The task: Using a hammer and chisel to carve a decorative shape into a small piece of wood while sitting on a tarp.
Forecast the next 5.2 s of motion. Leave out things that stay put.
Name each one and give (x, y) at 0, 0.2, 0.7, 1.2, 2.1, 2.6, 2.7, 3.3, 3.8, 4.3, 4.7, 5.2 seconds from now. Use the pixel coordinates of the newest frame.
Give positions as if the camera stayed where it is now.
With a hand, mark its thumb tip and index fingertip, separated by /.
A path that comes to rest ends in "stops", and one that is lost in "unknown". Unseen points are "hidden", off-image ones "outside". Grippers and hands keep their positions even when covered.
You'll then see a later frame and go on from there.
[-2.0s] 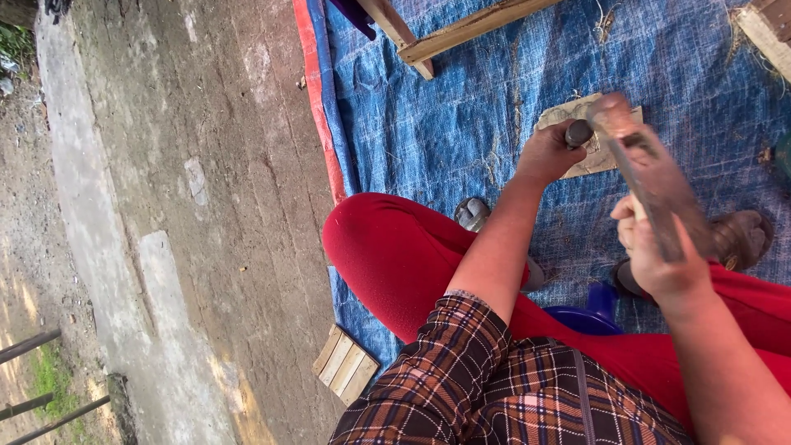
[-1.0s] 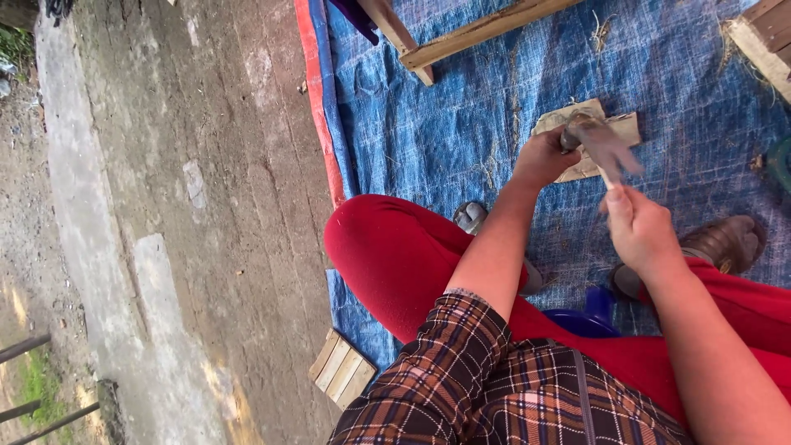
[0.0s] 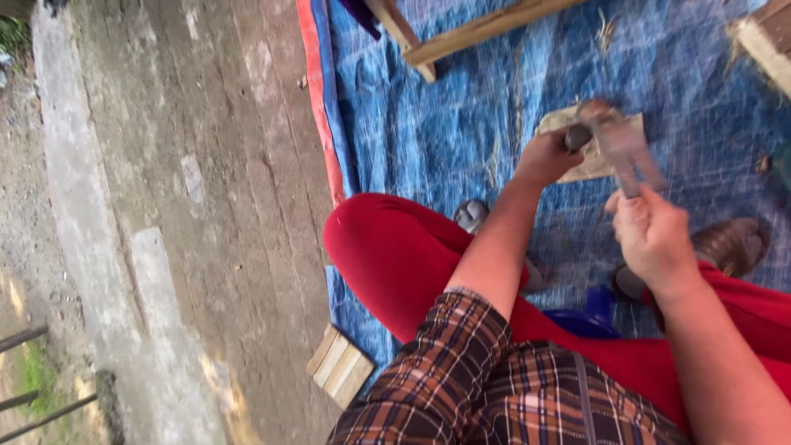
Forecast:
claw hammer with wooden handle: (625, 167) (649, 193) (601, 178) (684, 175) (682, 183) (639, 189) (641, 196) (611, 174) (658, 174) (667, 181) (673, 184) (676, 184)
dark-handled chisel: (575, 140) (577, 139) (569, 149) (543, 127) (581, 137) (577, 143) (579, 142) (573, 144) (564, 127) stops
left hand: (576, 159)/(580, 131) (579, 159)/(580, 137) (578, 169)/(576, 158) (562, 141)/(557, 129) (578, 156)/(584, 127) (574, 160)/(581, 133) (575, 158)/(583, 132) (571, 161)/(574, 149) (569, 149)/(563, 136) stops
right hand: (627, 200)/(613, 211) (633, 222)/(620, 213) (609, 209)/(601, 223) (689, 192)/(645, 206) (678, 212)/(639, 208) (622, 225)/(612, 215) (624, 228)/(622, 205) (615, 206)/(602, 215) (661, 192)/(632, 207) (665, 214)/(632, 212) (672, 220)/(636, 217) (671, 218)/(638, 217)

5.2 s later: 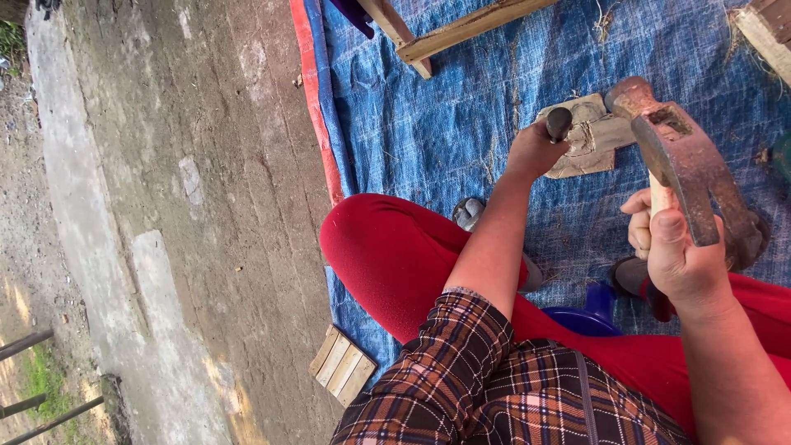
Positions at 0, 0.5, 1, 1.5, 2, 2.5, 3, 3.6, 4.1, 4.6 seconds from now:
claw hammer with wooden handle: (670, 177) (667, 177) (664, 183) (614, 166) (626, 173) (639, 178) (624, 165) (661, 169) (672, 168) (674, 167)
dark-handled chisel: (557, 126) (560, 129) (566, 129) (562, 129) (563, 131) (563, 131) (558, 126) (557, 113) (559, 114) (572, 118)
left hand: (566, 147)/(561, 134) (563, 149)/(563, 136) (566, 150)/(566, 134) (562, 149)/(563, 134) (560, 151)/(562, 135) (562, 151)/(563, 133) (575, 141)/(561, 124) (571, 130)/(564, 115) (573, 130)/(566, 113) (582, 139)/(573, 105)
right hand: (665, 212)/(632, 211) (664, 211)/(631, 210) (664, 222)/(629, 212) (617, 198)/(599, 207) (620, 213)/(607, 203) (629, 212)/(609, 203) (628, 188)/(605, 204) (664, 184)/(631, 202) (672, 184)/(640, 200) (674, 184)/(642, 200)

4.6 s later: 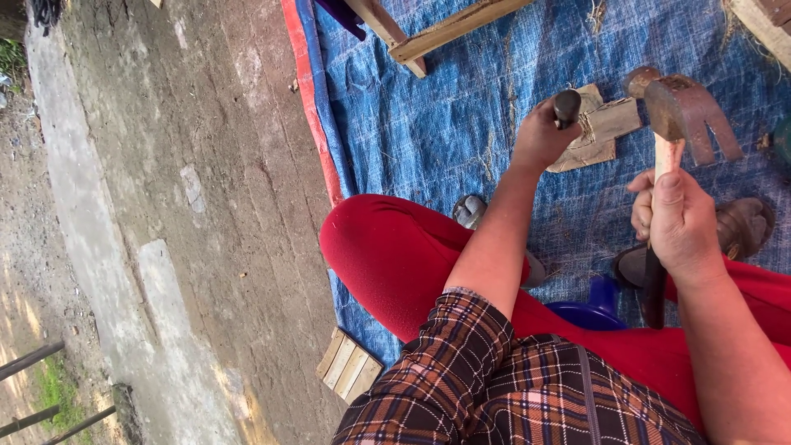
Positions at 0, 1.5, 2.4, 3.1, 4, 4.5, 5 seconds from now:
claw hammer with wooden handle: (669, 155) (681, 154) (671, 169) (685, 155) (688, 155) (712, 158) (746, 184)
dark-handled chisel: (566, 110) (569, 123) (608, 120) (613, 117) (592, 113) (581, 113) (581, 114)
left hand: (577, 131)/(567, 97) (581, 141)/(586, 117) (609, 140)/(612, 108) (611, 137)/(618, 109) (598, 134)/(596, 115) (594, 131)/(583, 119) (590, 131)/(582, 123)
right hand: (669, 172)/(639, 189) (680, 175)/(645, 188) (658, 202)/(642, 193) (678, 183)/(650, 191) (683, 179)/(652, 192) (717, 176)/(670, 191) (740, 232)/(675, 208)

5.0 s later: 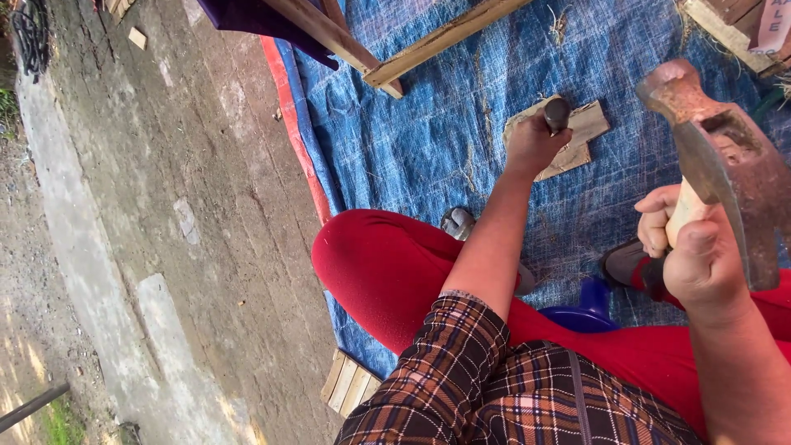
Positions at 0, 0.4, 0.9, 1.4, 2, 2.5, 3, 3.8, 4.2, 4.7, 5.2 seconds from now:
claw hammer with wooden handle: (707, 183) (703, 179) (606, 153) (601, 152) (630, 158) (637, 150) (654, 151) (659, 153) (653, 152) (675, 159) (651, 161)
dark-handled chisel: (556, 119) (558, 120) (565, 126) (567, 120) (566, 118) (553, 117) (544, 120) (521, 119) (531, 123) (558, 127) (556, 121)
left hand: (566, 134)/(559, 127) (569, 135)/(563, 119) (574, 138)/(571, 118) (575, 134)/(570, 108) (571, 134)/(566, 114) (564, 132)/(554, 123) (562, 135)/(551, 128) (536, 128)/(537, 115) (550, 135)/(547, 116) (566, 139)/(563, 119) (565, 134)/(558, 116)
right hand: (704, 230)/(646, 209) (699, 222)/(646, 206) (616, 174)/(598, 195) (612, 186)/(603, 187) (624, 194)/(609, 194) (635, 178)/(615, 191) (656, 171)/(627, 189) (661, 171)/(632, 187) (657, 171)/(627, 190) (666, 200)/(630, 188) (643, 191)/(619, 187)

